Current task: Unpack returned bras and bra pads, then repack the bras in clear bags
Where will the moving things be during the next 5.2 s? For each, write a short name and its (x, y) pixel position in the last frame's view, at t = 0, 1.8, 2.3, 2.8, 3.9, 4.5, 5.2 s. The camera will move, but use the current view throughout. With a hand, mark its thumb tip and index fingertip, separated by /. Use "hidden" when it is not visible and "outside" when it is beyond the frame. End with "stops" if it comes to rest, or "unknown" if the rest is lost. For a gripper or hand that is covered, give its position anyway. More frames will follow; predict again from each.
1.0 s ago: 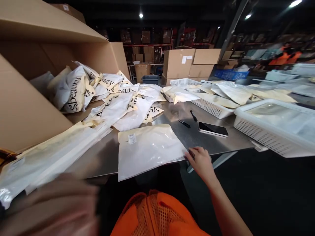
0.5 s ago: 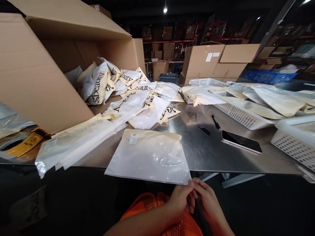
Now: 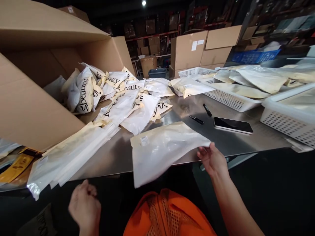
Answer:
lilac bra: hidden (171, 138) (174, 141) (175, 141) (170, 150) (180, 151) (166, 156)
right hand: (208, 140)/(207, 145) (169, 140)/(166, 139) (190, 138)/(176, 129) (178, 133)/(177, 129) (231, 138)/(234, 133) (219, 126)/(217, 124) (184, 144)/(177, 140)

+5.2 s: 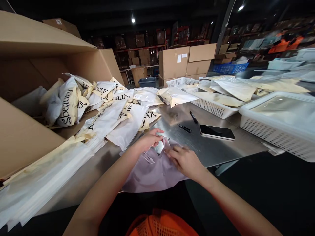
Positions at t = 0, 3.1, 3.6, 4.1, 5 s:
lilac bra: (153, 170) (144, 123) (156, 161) (157, 165) (160, 162)
left hand: (164, 136)/(165, 133) (58, 135)/(58, 124) (76, 183)/(80, 181) (81, 195)/(73, 195) (141, 144)/(135, 134)

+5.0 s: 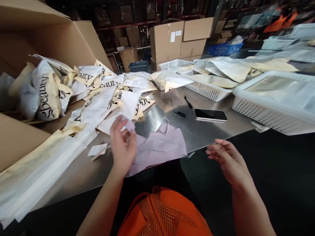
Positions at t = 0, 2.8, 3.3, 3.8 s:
lilac bra: (155, 148) hidden (204, 169) (193, 153)
clear sbeauty bag with white label: (42, 167) (113, 129) (151, 146) (151, 143)
left hand: (135, 132)/(127, 122) (131, 144)/(125, 147) (170, 160)/(171, 158) (137, 177)/(152, 164)

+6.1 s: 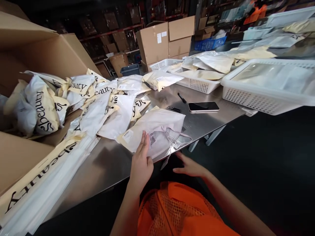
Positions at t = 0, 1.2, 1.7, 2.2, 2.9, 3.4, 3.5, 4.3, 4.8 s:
clear sbeauty bag with white label: (157, 132) (153, 134) (151, 133) (149, 133) (149, 134) (149, 136) (149, 142) (155, 154) (161, 153)
left hand: (144, 158)/(148, 132) (143, 163)/(148, 143) (144, 170)/(154, 149) (147, 167)/(150, 178) (159, 161)/(163, 170) (154, 167)/(154, 181) (151, 176)/(151, 193) (120, 148)/(120, 154) (160, 111)/(157, 112)
right hand: (174, 169)/(171, 154) (180, 153)/(184, 158) unknown

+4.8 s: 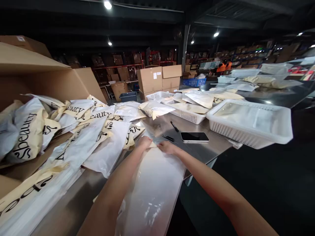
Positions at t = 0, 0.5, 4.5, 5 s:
clear sbeauty bag with white label: (153, 190) (161, 183) hidden hidden
right hand: (155, 145)/(159, 148) (176, 162)/(173, 164) (136, 157)/(137, 141) (137, 160)/(137, 149)

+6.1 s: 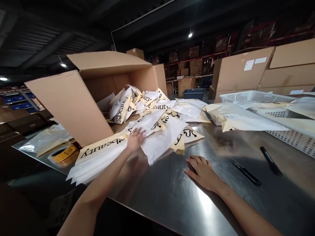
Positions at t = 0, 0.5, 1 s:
sbeauty bag with red mark: (145, 123) (175, 172) (168, 194)
left hand: (144, 136)/(144, 131) (188, 223)/(201, 225) (116, 197)/(114, 203)
right hand: (185, 168)/(186, 162) (212, 153)/(207, 156) (234, 232)/(241, 231)

